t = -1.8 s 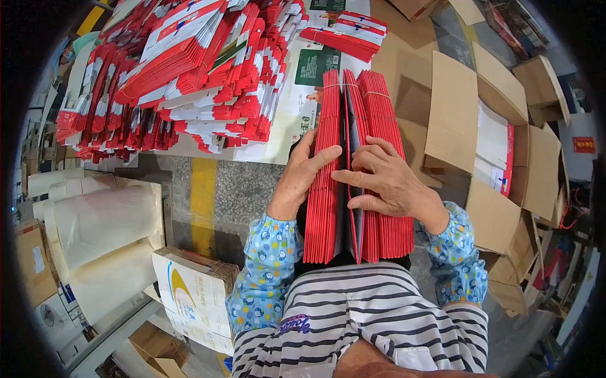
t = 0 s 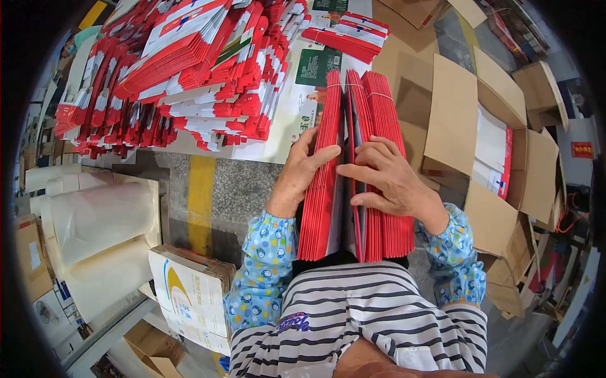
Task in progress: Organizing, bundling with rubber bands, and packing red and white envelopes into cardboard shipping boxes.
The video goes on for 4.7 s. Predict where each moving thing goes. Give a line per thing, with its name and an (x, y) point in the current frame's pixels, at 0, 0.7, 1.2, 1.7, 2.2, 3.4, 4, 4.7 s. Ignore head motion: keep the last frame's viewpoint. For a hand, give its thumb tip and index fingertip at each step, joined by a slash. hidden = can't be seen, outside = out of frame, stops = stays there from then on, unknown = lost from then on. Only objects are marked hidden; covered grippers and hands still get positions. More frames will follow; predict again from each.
bundle of red and white flat cartons: (339, 165) (338, 165) (342, 165) (338, 165) (344, 165) (340, 165) (341, 158) (350, 154)
left hand: (337, 147)/(331, 129) (333, 146)/(330, 130) (336, 144)/(330, 128) (332, 145)/(330, 130) (339, 143)/(334, 129) (320, 141)/(327, 129) (326, 134)/(330, 123) (341, 129)/(337, 118)
right hand: (351, 202)/(347, 173) (351, 202)/(351, 179) (346, 206)/(335, 176) (350, 203)/(351, 178) (345, 206)/(334, 177) (338, 191)/(343, 170) (340, 187)/(344, 169) (349, 183)/(348, 166)

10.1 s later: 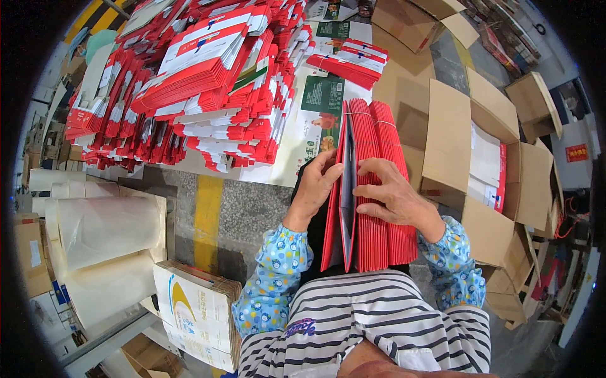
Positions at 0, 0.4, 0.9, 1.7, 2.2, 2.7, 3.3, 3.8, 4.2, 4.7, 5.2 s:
bundle of red and white flat cartons: (356, 184) (353, 182) (357, 185) (355, 184) (355, 184) (326, 192) (296, 192) (340, 223) (305, 237) (322, 247) (324, 250)
bundle of red and white flat cartons: (395, 172) (395, 172) (395, 172) (395, 172) (393, 183) (390, 193) (440, 156) (397, 199) (358, 198) (349, 190) (358, 186)
left hand: (341, 165)/(340, 151) (337, 164)/(338, 150) (341, 165)/(342, 153) (333, 163)/(334, 152) (364, 168)/(339, 134) (334, 184)/(323, 145) (270, 175)/(258, 152) (284, 193)/(286, 182) (260, 186)/(280, 179) (291, 197)/(289, 186) (285, 194)/(284, 183)
right hand: (359, 214)/(358, 195) (355, 212)/(352, 188) (354, 215)/(350, 195) (356, 216)/(359, 196) (380, 163)/(381, 154) (383, 178)/(402, 152) (451, 161)/(462, 140) (482, 169)/(498, 148) (418, 190)/(430, 191) (412, 190)/(415, 175) (394, 190)/(390, 182)

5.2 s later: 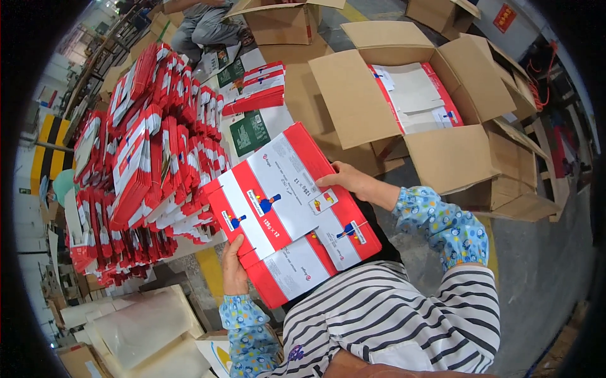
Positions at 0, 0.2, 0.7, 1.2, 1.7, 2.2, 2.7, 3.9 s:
bundle of red and white flat cartons: (294, 265) (281, 261) (280, 190) (297, 188) (347, 99) (390, 84) (389, 99) (386, 92)
bundle of red and white flat cartons: (287, 198) (275, 181) (342, 224) (327, 215) (403, 61) (438, 85) (429, 104) (425, 94)
left hand: (240, 237)/(238, 229) (222, 220)/(215, 208) (237, 222)/(223, 218) (218, 202)/(206, 189) (334, 24)/(330, 24) (416, 49)/(410, 46) (406, 74)/(397, 76) (384, 78)/(386, 67)
right hand: (317, 182)/(319, 176) (325, 163)/(319, 149) (353, 177)/(351, 166) (364, 158)/(360, 134) (445, 94)/(437, 84) (448, 114)/(448, 114) (436, 124)/(434, 126) (416, 128)/(422, 113)

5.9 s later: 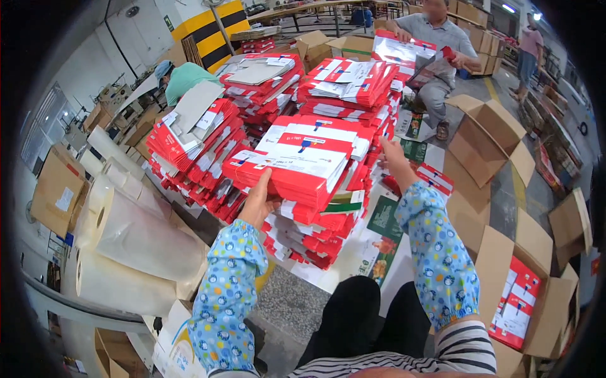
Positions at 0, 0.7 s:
right hand: (379, 136)/(382, 145) (355, 114)/(357, 118)

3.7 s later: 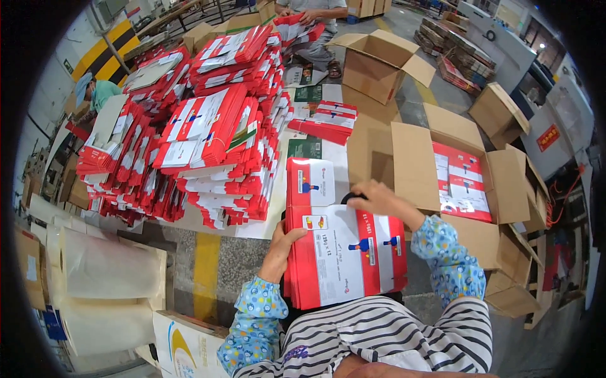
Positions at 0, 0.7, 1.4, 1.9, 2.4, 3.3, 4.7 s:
bundle of red and white flat cartons: (295, 260) (254, 262) (298, 226) (293, 239) (293, 239) (293, 239) (302, 230)
bundle of red and white flat cartons: (341, 246) (301, 236) (320, 234) (325, 234) (330, 227) (321, 227) (334, 219)
thin tan rubber band: hidden hidden (318, 202) (322, 201) (328, 199) (317, 186) (330, 166)
left hand: (305, 231)/(299, 219) (272, 231)/(248, 211) (331, 228)/(288, 211) (310, 205)/(310, 192) (316, 196)/(317, 193) (308, 175)/(310, 172) (313, 181)/(281, 148)
right hand: (347, 203)/(354, 192) (303, 207)/(306, 182) (331, 223)/(326, 209) (335, 210)/(334, 200) (341, 197)/(340, 198) (331, 193)/(330, 191) (336, 219)/(345, 188)

